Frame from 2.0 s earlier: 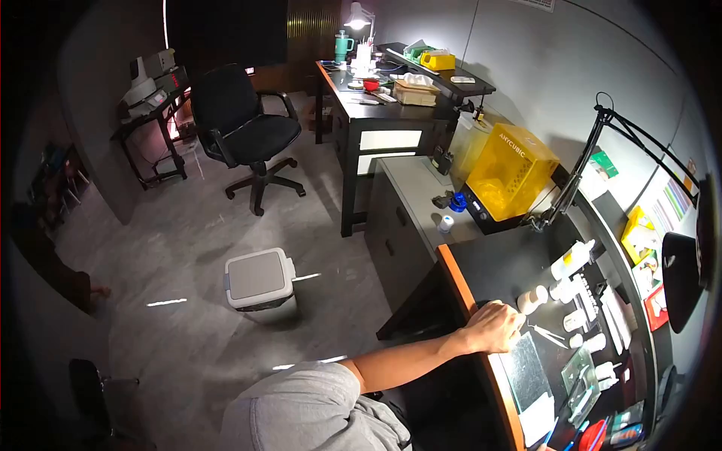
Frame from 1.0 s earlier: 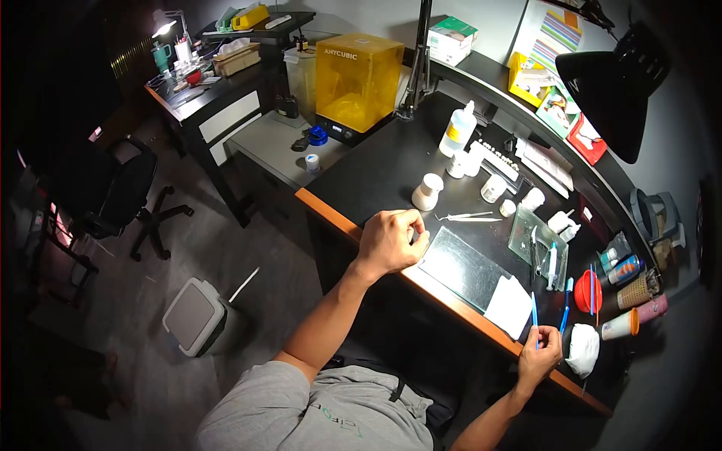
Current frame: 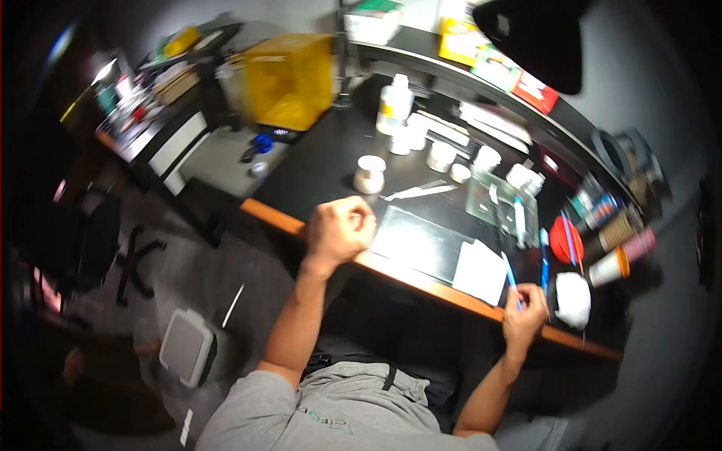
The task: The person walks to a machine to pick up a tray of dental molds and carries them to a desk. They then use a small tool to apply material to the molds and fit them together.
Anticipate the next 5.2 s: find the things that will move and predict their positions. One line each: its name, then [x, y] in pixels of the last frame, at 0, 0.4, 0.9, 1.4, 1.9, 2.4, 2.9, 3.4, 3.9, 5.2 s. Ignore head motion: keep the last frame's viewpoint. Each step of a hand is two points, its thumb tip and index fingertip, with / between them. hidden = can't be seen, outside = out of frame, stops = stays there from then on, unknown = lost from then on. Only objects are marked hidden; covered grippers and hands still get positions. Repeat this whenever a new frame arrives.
blue plastic spatula: [511, 280] [512, 282] [514, 282] [514, 282] [516, 283] [516, 283] [516, 283] [518, 284] [522, 286] [526, 284]

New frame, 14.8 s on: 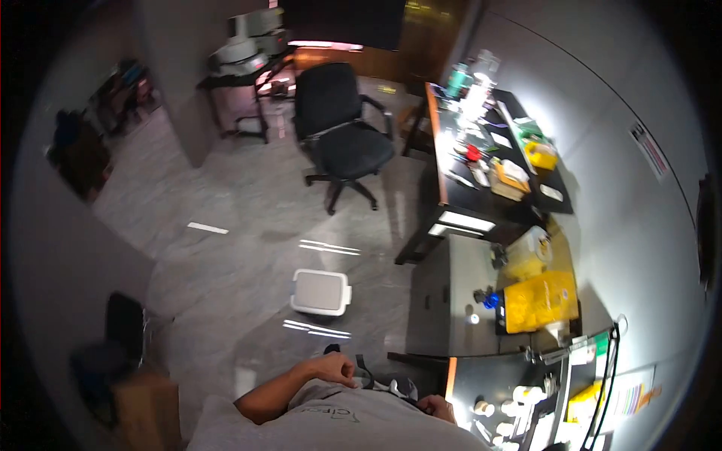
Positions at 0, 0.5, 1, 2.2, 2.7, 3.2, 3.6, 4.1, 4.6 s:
left hand: [352, 384]/[345, 378] [296, 387]/[295, 382] [284, 347]/[279, 348] [203, 201]/[207, 200] [195, 198]/[195, 201] [206, 149]/[207, 152] [238, 100]/[239, 103] [272, 70]/[271, 73] [293, 61]/[289, 64]
right hand: [414, 411]/[420, 407] [371, 355]/[367, 350] [354, 311]/[357, 310] [224, 207]/[227, 211] [255, 103]/[260, 106] [256, 101]/[260, 104] [271, 80]/[274, 82] [298, 49]/[300, 50] [301, 40]/[302, 41]

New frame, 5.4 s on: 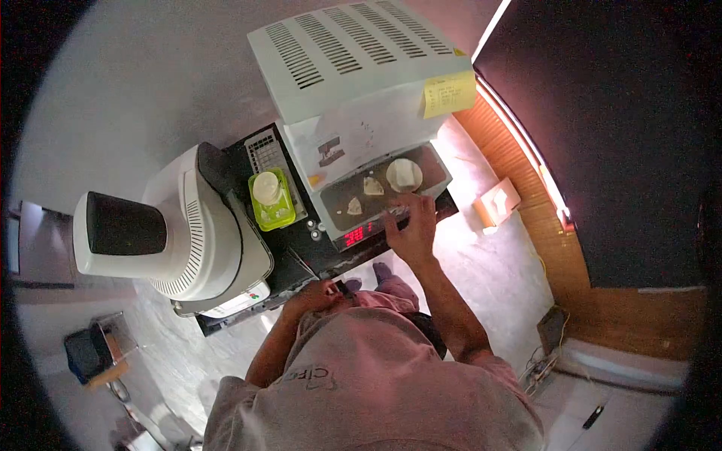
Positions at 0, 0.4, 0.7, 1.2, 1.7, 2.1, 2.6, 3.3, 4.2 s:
left hand: [342, 297]/[336, 294] [357, 287]/[345, 281] [360, 289]/[348, 283] [356, 286]/[348, 285] [357, 249]/[349, 259] [340, 223]/[336, 222] [339, 226]/[335, 224] [369, 233]/[366, 226] [279, 210]/[266, 202]
right hand: [388, 215]/[398, 200] [378, 197]/[389, 174] [377, 195]/[387, 173] [380, 196]/[387, 170] [382, 200]/[386, 171] [384, 200]/[388, 170] [384, 199]/[387, 169] [397, 208]/[398, 199] [428, 223]/[428, 219]

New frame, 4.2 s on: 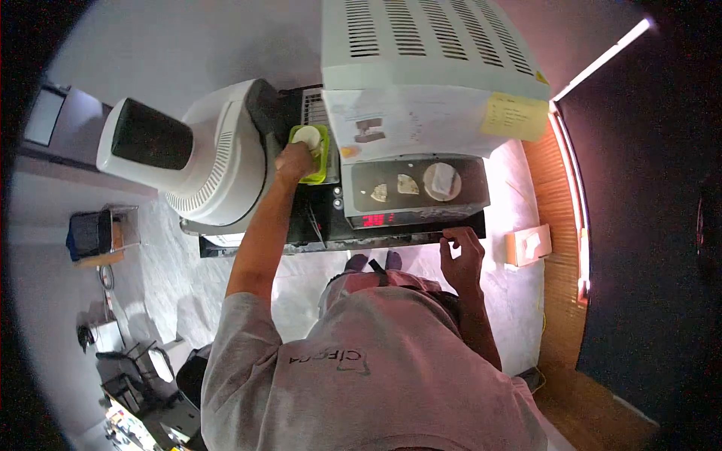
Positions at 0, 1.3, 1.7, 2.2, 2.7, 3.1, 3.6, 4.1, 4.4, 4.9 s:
small white tooth die: hidden [308, 186] [320, 209] hidden hidden hidden [358, 179] [349, 194] [320, 206] hidden
left hand: [312, 168]/[303, 155] [300, 179]/[308, 177] [316, 198]/[322, 201] [390, 187]/[387, 183] [395, 185]/[392, 183] [391, 180]/[389, 176] [387, 181]/[386, 178] [374, 191]/[375, 188] [343, 199]/[345, 195] [277, 246]/[278, 243]
right hand: [446, 239]/[447, 235] [409, 197]/[418, 171] [411, 195]/[419, 168] [408, 198]/[415, 169] [407, 199]/[415, 170] [411, 197]/[418, 170] [409, 194]/[413, 179] [390, 197]/[390, 193] [368, 202]/[368, 198] [295, 191]/[296, 183]

